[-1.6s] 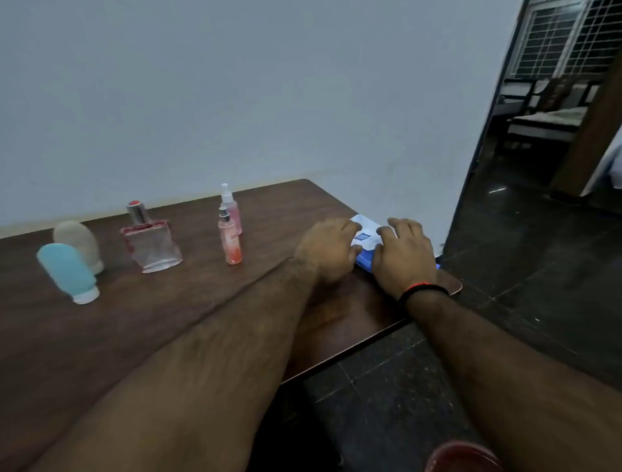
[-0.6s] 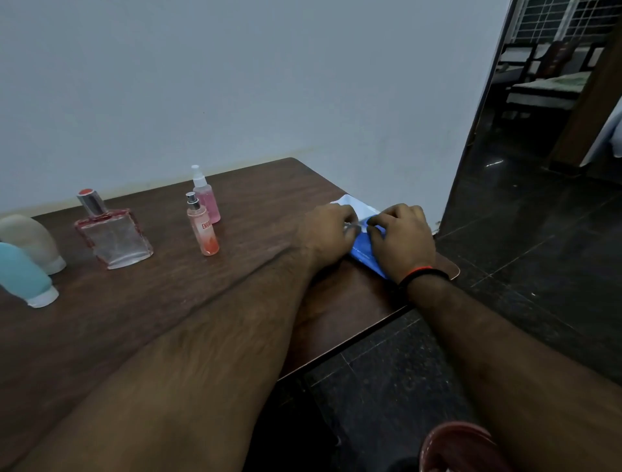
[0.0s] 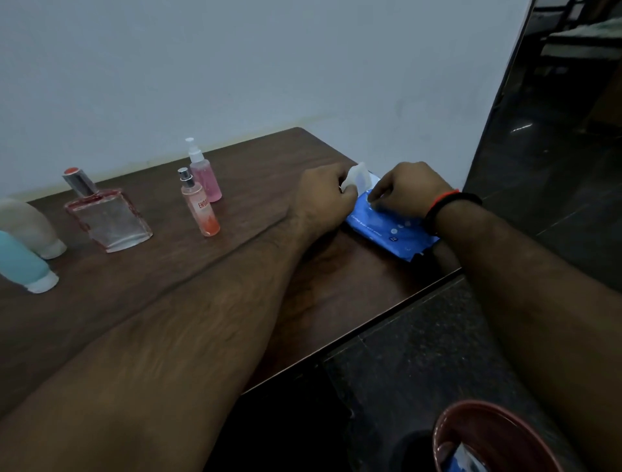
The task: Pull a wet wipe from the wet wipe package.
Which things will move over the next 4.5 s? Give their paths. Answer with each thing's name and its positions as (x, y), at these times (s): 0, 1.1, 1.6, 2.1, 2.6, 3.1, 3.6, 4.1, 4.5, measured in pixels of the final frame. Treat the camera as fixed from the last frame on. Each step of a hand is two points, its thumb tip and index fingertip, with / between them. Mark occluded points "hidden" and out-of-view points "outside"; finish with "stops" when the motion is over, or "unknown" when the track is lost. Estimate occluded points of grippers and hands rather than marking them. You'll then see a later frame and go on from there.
white wet wipe: hidden hidden hidden (372, 196) (369, 190) (367, 185) (364, 188) (363, 180) (365, 178)
left hand: (348, 185)/(352, 187) (349, 178)/(345, 185) (347, 177)/(343, 183) (349, 176)/(345, 180) (353, 182)/(348, 164) (348, 183)/(342, 172) (351, 186)/(346, 167) (352, 190)/(342, 173) (370, 198)/(349, 173)
right hand: (374, 202)/(369, 202) (378, 180)/(388, 193) (372, 192)/(370, 194) (375, 181)/(370, 189) (373, 175)/(370, 180) (374, 165)/(373, 171) (362, 173)/(364, 175) (368, 156)/(369, 160) (362, 183)/(371, 177)

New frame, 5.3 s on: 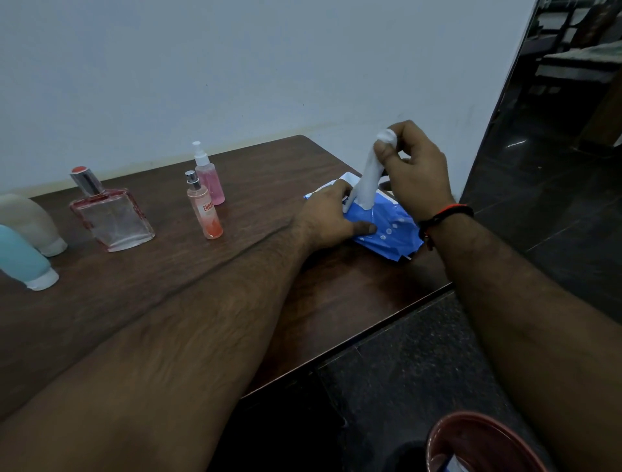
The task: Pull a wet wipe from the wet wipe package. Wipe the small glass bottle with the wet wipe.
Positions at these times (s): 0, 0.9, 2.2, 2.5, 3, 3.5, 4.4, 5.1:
blue and white wet wipe package: (371, 217) (378, 218) (360, 210) stops
white wet wipe: (372, 172) (368, 149) (122, 282) (75, 289) (67, 283) (69, 278) (98, 287) (91, 280)
left hand: (378, 225)/(354, 194) (376, 223)/(361, 205) (90, 237)/(109, 221) (27, 256)/(36, 230) (27, 265)/(23, 233) (23, 267)/outside (32, 257)/(48, 260) (69, 293)/(52, 249)
right hand: (378, 141)/(379, 147) (397, 77)/(400, 83) (114, 212)/(123, 228) (104, 224)/(80, 250) (92, 252)/(86, 243) (111, 259)/(98, 234) (125, 241)/(119, 245) (124, 269)/(134, 225)

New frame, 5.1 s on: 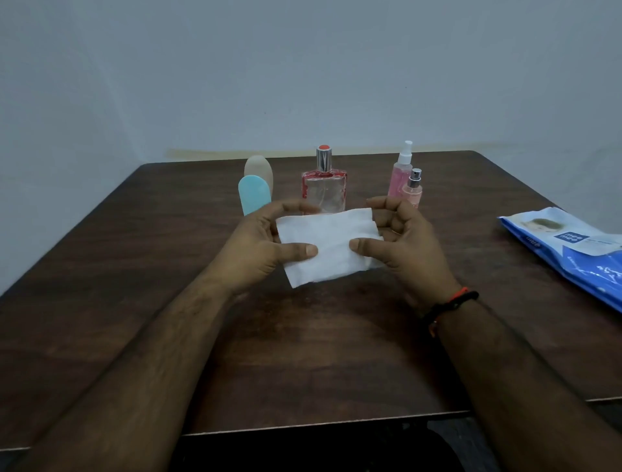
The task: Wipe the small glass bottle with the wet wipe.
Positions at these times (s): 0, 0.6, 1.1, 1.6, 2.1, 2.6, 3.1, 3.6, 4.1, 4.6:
white wet wipe: (329, 245) (332, 236) (336, 249) (325, 251) (335, 251) (334, 255) (334, 253) (378, 269) (435, 239) (450, 238)
small orange glass spray bottle: (412, 194) (412, 194) (412, 194) (412, 194) (412, 194) (412, 194) (412, 194) (412, 194) (412, 194) (432, 215)
left hand: (318, 252)/(317, 212) (323, 252)/(316, 221) (313, 224)/(318, 208) (323, 237)/(325, 214) (315, 244)/(316, 226) (303, 242)/(299, 238) (303, 233)/(311, 230) (373, 242)/(373, 217) (420, 210)/(392, 176) (429, 216)/(430, 193)
right hand: (354, 244)/(367, 207) (362, 226)/(371, 198) (358, 237)/(368, 190) (340, 245)/(331, 223) (349, 245)/(357, 200) (358, 248)/(350, 238) (382, 227)/(358, 251) (374, 250)/(374, 244) (441, 226)/(440, 218) (459, 224)/(460, 220)

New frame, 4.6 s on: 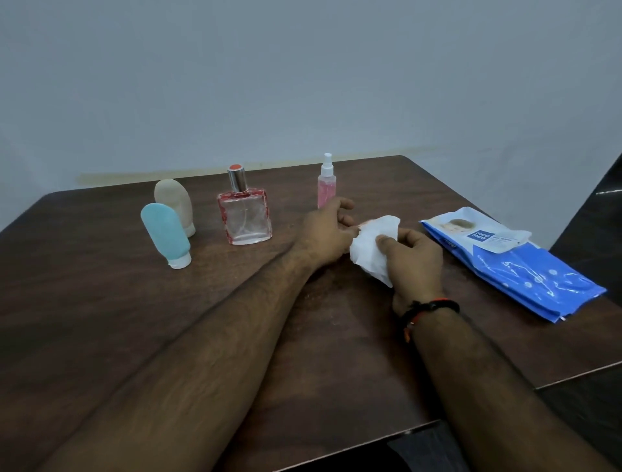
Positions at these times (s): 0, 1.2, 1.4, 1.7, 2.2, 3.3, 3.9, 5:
white wet wipe: (373, 248) (270, 219) (236, 211) (234, 250) (244, 232) (239, 225) (239, 227) (282, 199)
small orange glass spray bottle: (350, 229) (231, 245) (221, 251) (215, 247) (221, 246) (219, 252) (226, 256) (220, 246)
left hand: (353, 228)/(352, 204) (246, 257)/(253, 234) (241, 256)/(248, 233) (236, 261)/(241, 232) (239, 258)/(244, 224) (234, 260)/(246, 234) (236, 262)/(251, 235) (238, 265)/(240, 219)
right hand: (379, 234)/(382, 229) (279, 213)/(281, 198) (255, 233)/(244, 206) (256, 247)/(239, 243) (255, 233)/(253, 224) (266, 236)/(249, 214) (268, 237)/(250, 216) (306, 213)/(297, 189)

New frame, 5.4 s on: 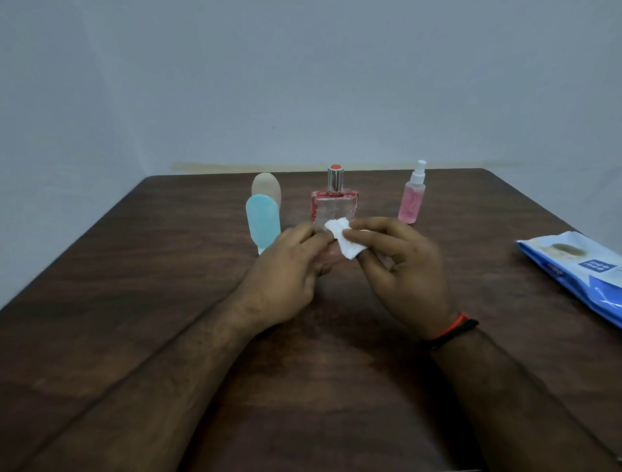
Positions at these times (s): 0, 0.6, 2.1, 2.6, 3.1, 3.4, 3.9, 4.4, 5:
white wet wipe: (345, 237) (351, 235) (365, 222) (345, 249) (346, 224) (339, 229) (354, 233) (333, 269) (340, 268)
small orange glass spray bottle: (332, 256) (333, 256) (339, 240) (331, 233) (348, 252) (339, 251) (318, 230) stops
left hand: (326, 261)/(337, 229) (326, 262)/(340, 231) (361, 268)/(338, 215) (362, 278)/(338, 219) (346, 249)/(346, 216) (323, 233)/(331, 221) (305, 221)/(307, 205) (316, 231)/(318, 211) (315, 232)/(317, 207)
right hand: (360, 244)/(349, 228) (360, 240)/(355, 225) (389, 235)/(375, 215) (380, 247)/(358, 242) (375, 238)/(357, 215) (366, 239)/(348, 220) (384, 238)/(367, 223) (362, 257)/(345, 261) (371, 255)/(352, 260)

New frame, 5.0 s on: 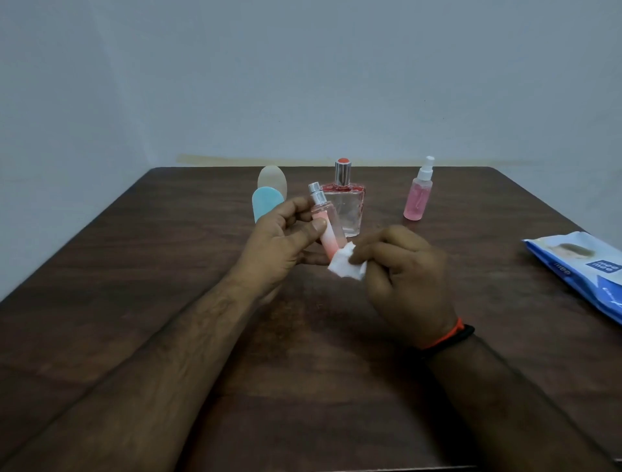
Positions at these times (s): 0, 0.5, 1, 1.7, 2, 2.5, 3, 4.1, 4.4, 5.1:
white wet wipe: (346, 262) (340, 256) (343, 232) (343, 237) (325, 251) (323, 246) (380, 214) (350, 221) (343, 243) (330, 259)
small orange glass spray bottle: (328, 226) (319, 222) (338, 243) (331, 244) (322, 234) (308, 232) (318, 218) (321, 225) (313, 220) (313, 245)
left hand: (322, 225)/(324, 200) (313, 220)/(317, 204) (322, 219)/(329, 226) (317, 212)/(314, 224) (318, 214)/(310, 230) (315, 214)/(311, 231) (300, 205)/(302, 218) (307, 214)/(305, 225) (296, 209)/(293, 223) (326, 228)/(312, 239)
right hand: (378, 249)/(359, 254) (372, 248)/(349, 248) (360, 242)/(346, 219) (358, 236)/(350, 230) (334, 260)/(329, 261) (340, 247)/(335, 239) (399, 222)/(397, 195) (367, 232)/(358, 206) (368, 244)/(352, 228) (336, 249)/(326, 244)

